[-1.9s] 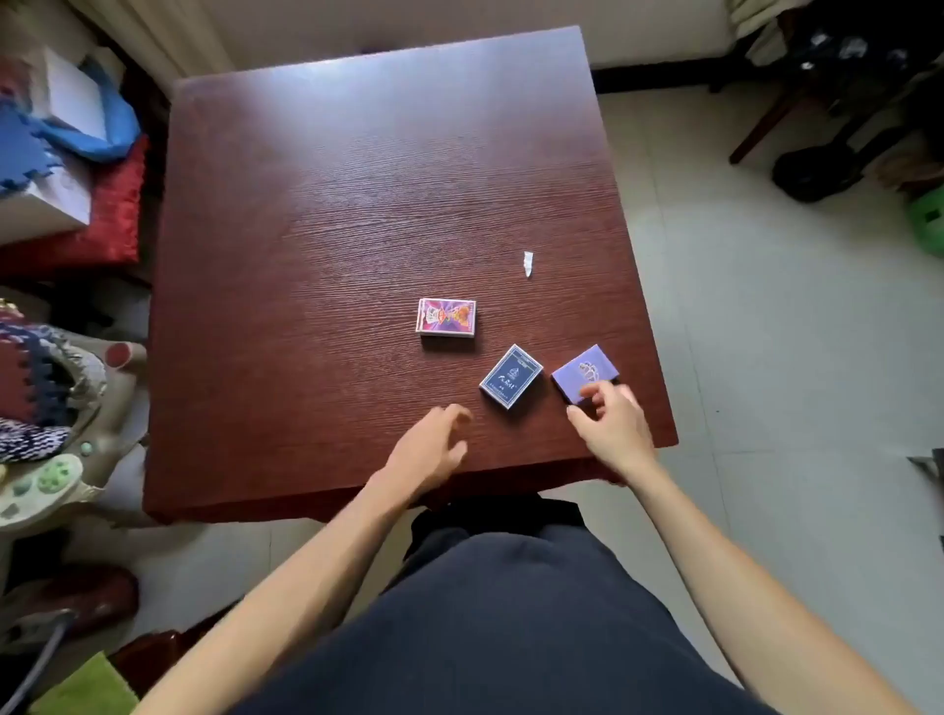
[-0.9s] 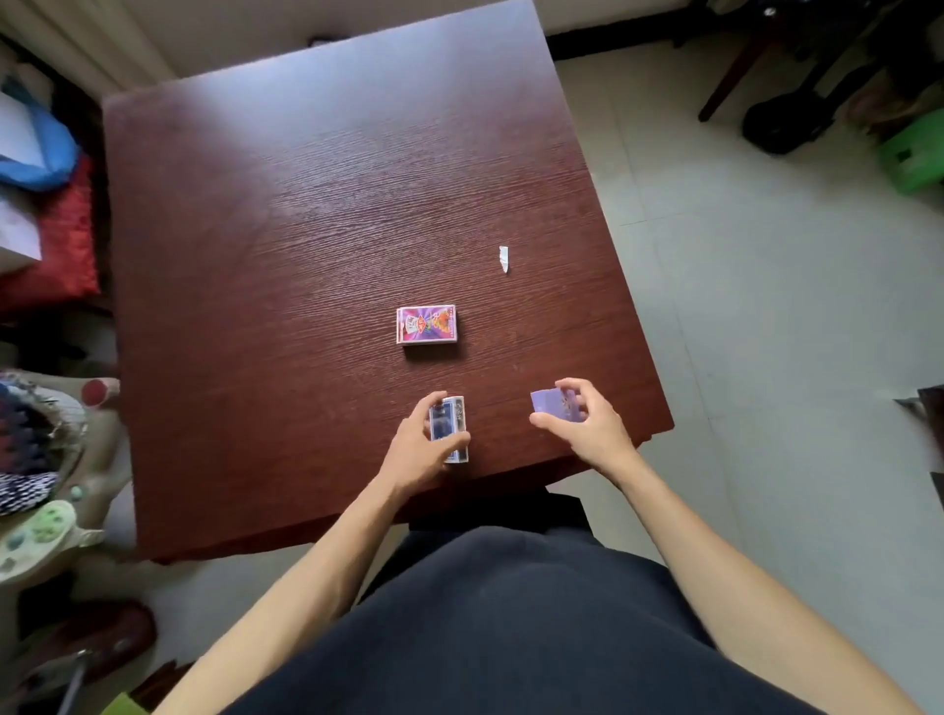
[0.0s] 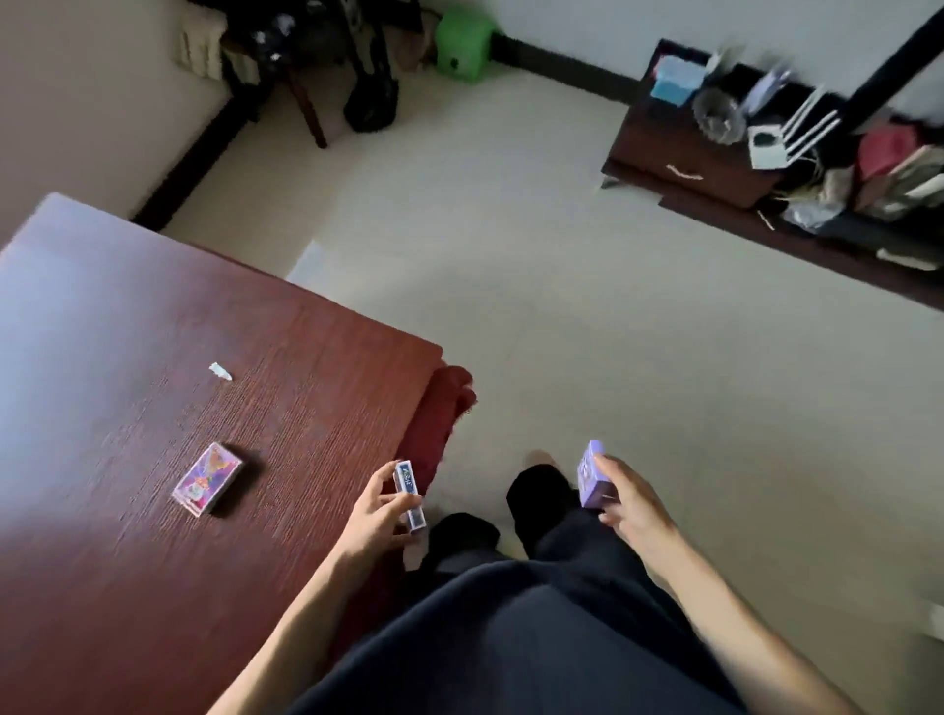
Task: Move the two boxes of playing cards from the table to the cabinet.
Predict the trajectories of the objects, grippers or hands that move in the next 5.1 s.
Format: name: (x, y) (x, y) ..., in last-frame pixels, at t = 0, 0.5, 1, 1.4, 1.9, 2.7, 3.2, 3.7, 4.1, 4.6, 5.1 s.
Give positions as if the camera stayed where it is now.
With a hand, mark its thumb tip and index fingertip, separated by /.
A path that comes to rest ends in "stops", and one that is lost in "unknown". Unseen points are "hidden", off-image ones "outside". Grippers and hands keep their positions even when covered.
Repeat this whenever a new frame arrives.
dark blue playing card box: (409, 495) (616, 425) (668, 342) (699, 234) (751, 144) (736, 47) (770, 14) (762, 20) (701, 73) (661, 116) (652, 119)
lavender playing card box: (593, 475) (772, 466) (820, 389) (840, 285) (870, 188) (853, 76) (855, 52) (850, 18) (755, 80) (691, 121) (673, 125)
left hand: (417, 504)/(409, 467) (626, 437)/(617, 400) (682, 347)/(669, 323) (710, 238)/(705, 221) (765, 144)/(753, 135) (746, 43)/(738, 40) (788, 7)/(768, 11) (781, 10)/(756, 15) (715, 71)/(702, 65) (671, 118)/(660, 110) (661, 123)/(651, 110)
right hand: (594, 463)/(583, 467) (774, 459)/(750, 474) (833, 374)/(801, 389) (854, 270)/(817, 294) (889, 169)/(849, 205) (861, 65)/(843, 87) (864, 40)/(840, 70) (850, 7)/(841, 27) (744, 80)/(749, 81) (688, 127)/(693, 115) (673, 134)/(676, 128)

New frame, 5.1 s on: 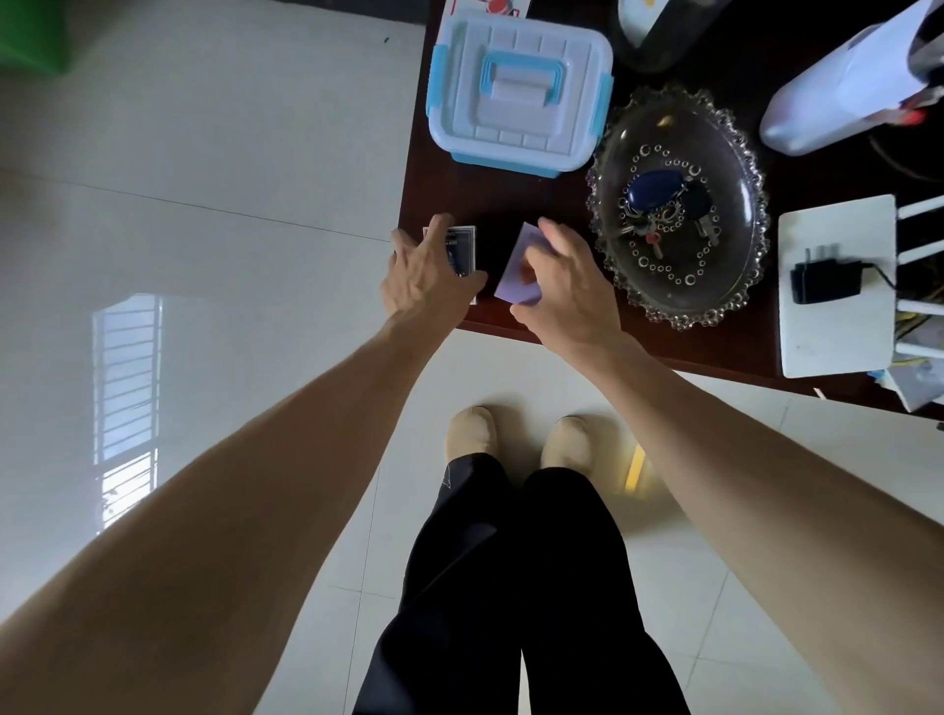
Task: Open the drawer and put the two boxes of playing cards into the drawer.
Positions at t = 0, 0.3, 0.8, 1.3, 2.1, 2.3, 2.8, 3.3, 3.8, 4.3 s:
dark wooden drawer: hidden hidden hidden (578, 336) (585, 356) (587, 356) (582, 362) (567, 408) (556, 442) (550, 464)
left hand: (483, 276)/(448, 225) (483, 275)/(447, 222) (442, 295)/(404, 286) (522, 351)/(523, 350) (519, 348)/(511, 346) (520, 352)/(509, 345) (513, 363)/(505, 358) (503, 419)/(497, 419) (495, 462)/(488, 462) (492, 486)/(491, 494)
right hand: (528, 311)/(535, 285) (531, 307)/(532, 278) (563, 410)/(569, 388) (585, 392)/(598, 351) (608, 403)/(618, 388) (690, 383)/(669, 393) (684, 397)/(669, 410) (665, 450)/(654, 463) (656, 491)/(639, 502) (647, 512)/(630, 529)

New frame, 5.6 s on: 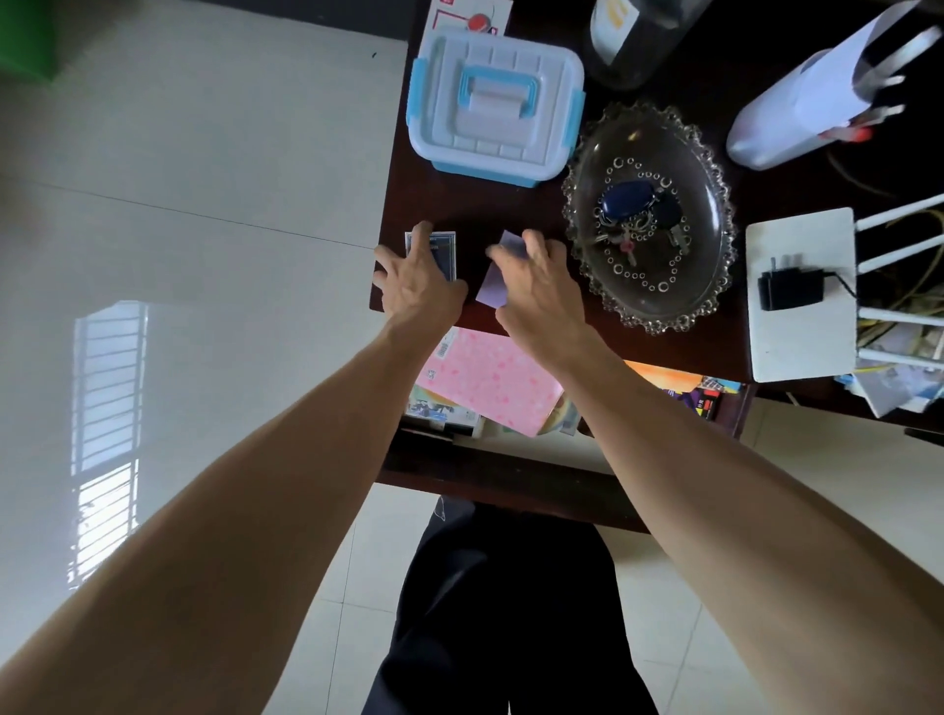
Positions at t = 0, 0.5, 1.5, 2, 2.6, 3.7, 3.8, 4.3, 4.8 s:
dark blue playing card box: (437, 259) (453, 355) (574, 435) (582, 431) (588, 446) (643, 464) (645, 464) (654, 462) (663, 462)
lavender playing card box: (504, 270) (532, 375) (675, 433) stops
left hand: (456, 290)/(429, 231) (483, 383)/(451, 323) (593, 457)/(585, 403) (600, 452)/(595, 396) (594, 483)/(583, 402) (534, 475)/(527, 470) stops
right hand: (524, 300)/(495, 254) (525, 409)/(542, 356) (651, 442)/(670, 447) (662, 437)/(681, 441) (599, 449)/(615, 426) (625, 475)/(691, 447) (628, 477)/(681, 456) (639, 475)/(678, 475) (651, 469)/(698, 452)

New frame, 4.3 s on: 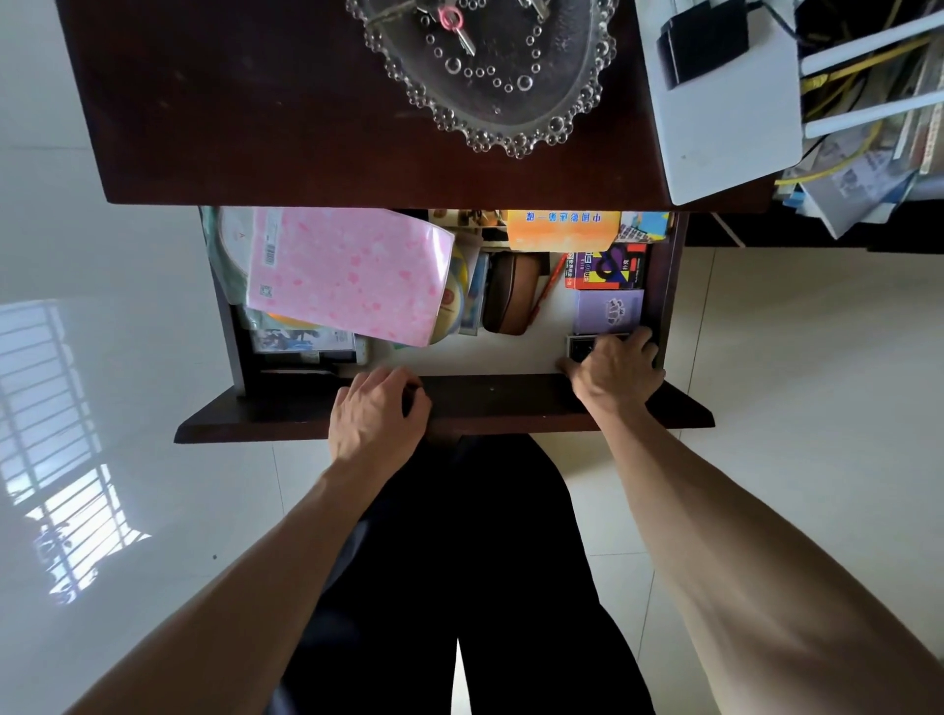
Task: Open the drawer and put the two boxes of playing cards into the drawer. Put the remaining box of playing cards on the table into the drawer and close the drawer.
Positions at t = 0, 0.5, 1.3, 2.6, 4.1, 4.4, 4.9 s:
dark blue playing card box: (586, 348) (593, 345) (606, 351) (606, 351) hidden hidden hidden
left hand: (418, 393)/(414, 393) (418, 396)/(417, 392) (394, 414)/(402, 418) unknown
right hand: (563, 365)/(609, 355) (574, 354)/(626, 322) (570, 364)/(579, 363) unknown

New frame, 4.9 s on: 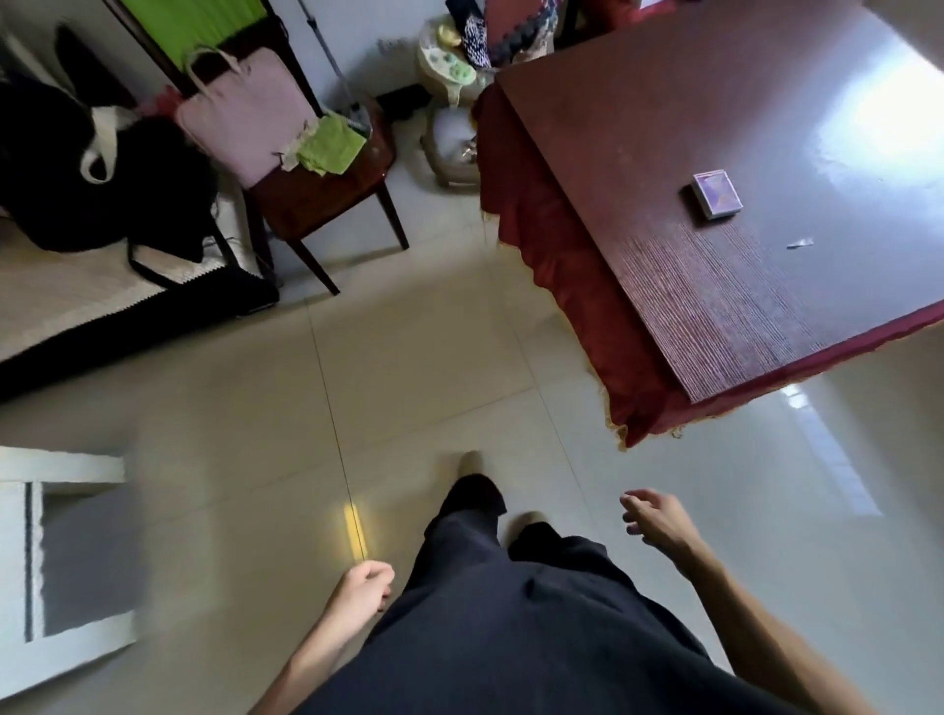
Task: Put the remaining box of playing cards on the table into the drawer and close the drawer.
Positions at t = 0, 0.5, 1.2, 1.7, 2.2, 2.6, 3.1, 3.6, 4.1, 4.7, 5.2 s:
colorful pink-red playing card box: (717, 195) (717, 195) (717, 195) (717, 195) (717, 190) (715, 198) (691, 237) (528, 408) (374, 526) (372, 685) outside
left hand: (388, 580)/(395, 582) (380, 380)/(384, 387) (483, 232)/(484, 239) (529, 190)/(528, 196) (521, 172)/(522, 178) (500, 167)/(501, 174) (505, 174)/(504, 181) (552, 240)/(547, 246) (538, 391)/(536, 392) (567, 510)/(561, 505) outside
right hand: (627, 506)/(622, 510) (602, 439)/(597, 444) (616, 362)/(609, 365) (662, 245)/(659, 253) (713, 150)/(751, 182) (698, 164)/(732, 184) (684, 196)/(700, 209) (542, 380)/(535, 398) (384, 532)/(380, 535) outside outside

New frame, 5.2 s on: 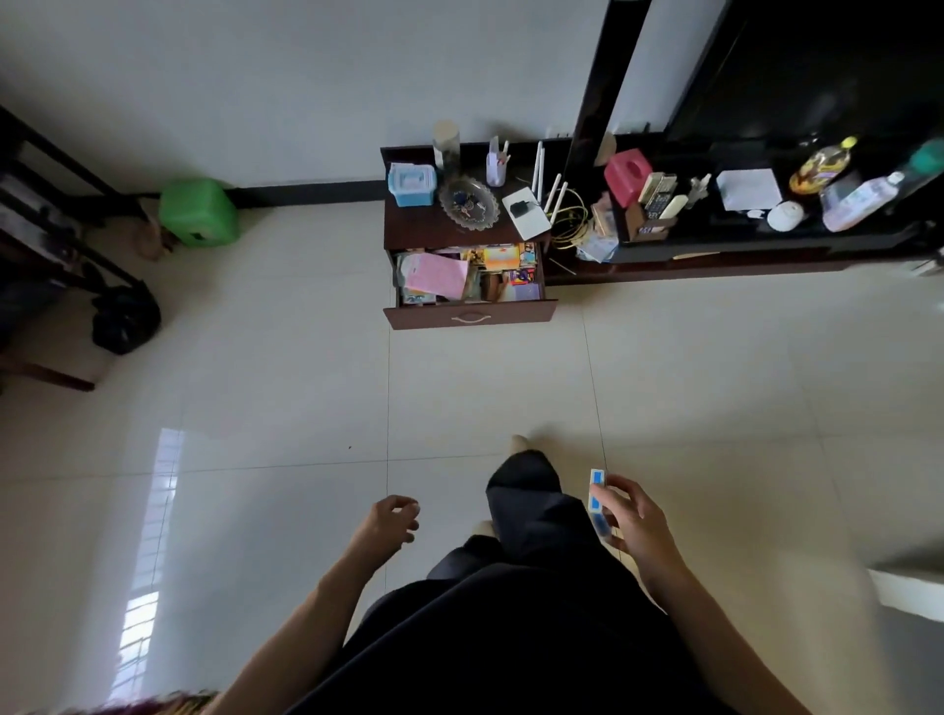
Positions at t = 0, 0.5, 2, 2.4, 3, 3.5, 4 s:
colorful pink-red playing card box: (599, 501) (576, 340) (518, 186) (505, 249) (514, 290) stops
left hand: (412, 511)/(417, 516) (388, 428)/(392, 435) (406, 237)/(411, 244) (425, 276)/(427, 282) (430, 303)/(432, 307) stops
right hand: (595, 490)/(597, 486) (571, 324)/(572, 327) (510, 183)/(519, 184) (496, 246)/(508, 249) (506, 294)/(519, 288) stops

